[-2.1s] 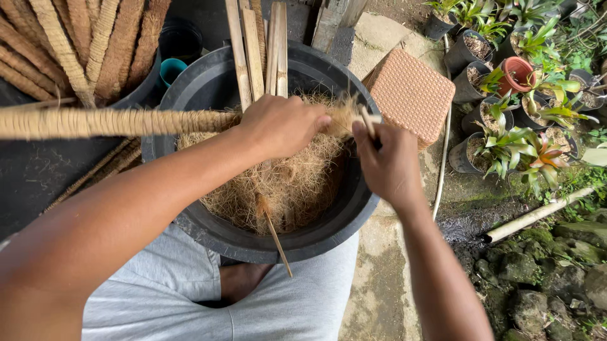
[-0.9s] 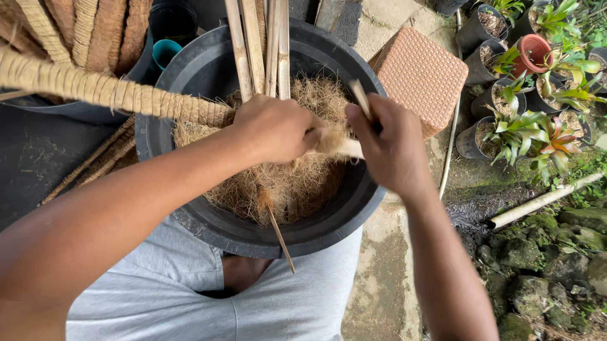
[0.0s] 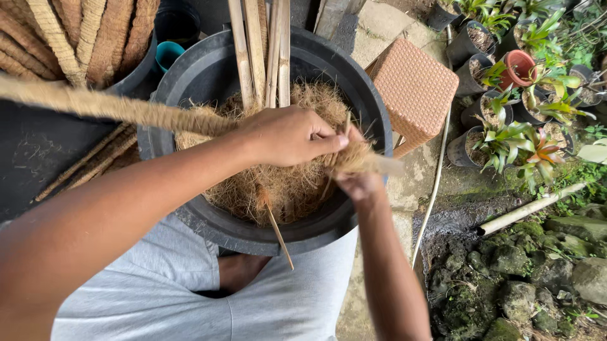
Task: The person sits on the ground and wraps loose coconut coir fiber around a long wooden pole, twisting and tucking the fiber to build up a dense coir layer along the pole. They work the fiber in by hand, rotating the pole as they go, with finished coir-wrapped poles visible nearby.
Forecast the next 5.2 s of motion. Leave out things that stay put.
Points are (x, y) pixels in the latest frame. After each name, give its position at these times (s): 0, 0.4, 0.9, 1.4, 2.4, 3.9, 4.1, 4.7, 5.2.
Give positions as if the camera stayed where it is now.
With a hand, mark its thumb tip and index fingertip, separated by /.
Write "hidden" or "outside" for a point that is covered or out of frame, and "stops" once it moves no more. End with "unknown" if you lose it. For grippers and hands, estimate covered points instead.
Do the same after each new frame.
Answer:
coir-wrapped wooden pole: (180, 118) (170, 92) (170, 100) (223, 121) (180, 190) (182, 117) (184, 125) (195, 116) (186, 112)
small wooden thread spool stick: (346, 131) (351, 103) (369, 100) (374, 118) (355, 120) (374, 153) (361, 178) (349, 147) (374, 136)
left hand: (344, 144)/(321, 160) (327, 154)/(303, 152) (324, 141)/(309, 133) (350, 75)/(344, 91) (320, 93)/(315, 104) (317, 127)/(303, 133) (321, 111)/(300, 128) (335, 174)/(307, 175) (328, 142)/(303, 141)
right hand: (341, 131)/(339, 134) (342, 115)/(355, 125) (352, 107)/(359, 119) (361, 117)/(365, 119) (340, 127)/(340, 146) (358, 151)/(361, 172) (347, 172)/(348, 180) (344, 155)/(346, 169) (358, 133)/(361, 148)

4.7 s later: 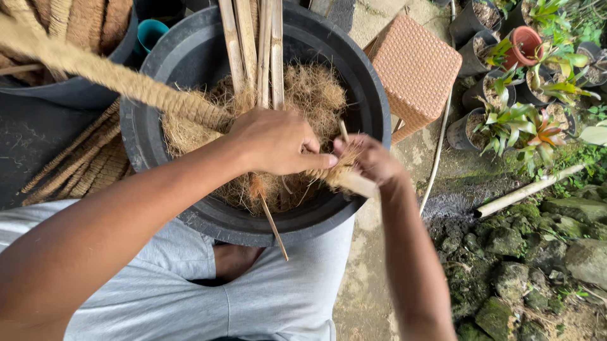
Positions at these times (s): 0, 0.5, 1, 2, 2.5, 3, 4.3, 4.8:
coir-wrapped wooden pole: (180, 103) (170, 99) (178, 121) (168, 106) (175, 123) (176, 106) (220, 158) (226, 133)
small wooden thread spool stick: (345, 134) (371, 123) (341, 157) (359, 160) (344, 140) (329, 119) (385, 101) (386, 149)
left hand: (330, 164)/(301, 165) (322, 130)/(297, 129) (330, 115)/(305, 125) (332, 109)/(303, 114) (337, 154)/(291, 152) (328, 163)/(304, 146) (368, 172)/(351, 180) (372, 101)/(351, 120)
right hand: (340, 143)/(342, 157) (354, 121)/(358, 136) (332, 155)/(328, 174) (341, 152)/(335, 173) (333, 156)/(330, 177) (335, 132)/(341, 145) (358, 105)/(368, 125) (377, 131)/(368, 156)

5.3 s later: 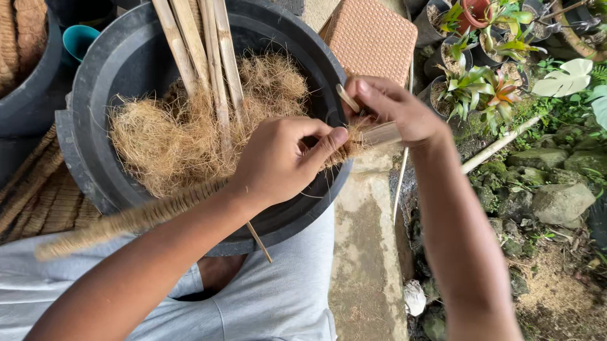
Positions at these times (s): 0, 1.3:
coir-wrapped wooden pole: (204, 192) (309, 165)
left hand: (344, 135)/(334, 148) (342, 118)/(345, 130)
right hand: (355, 93)/(349, 110) (342, 132)/(335, 112)

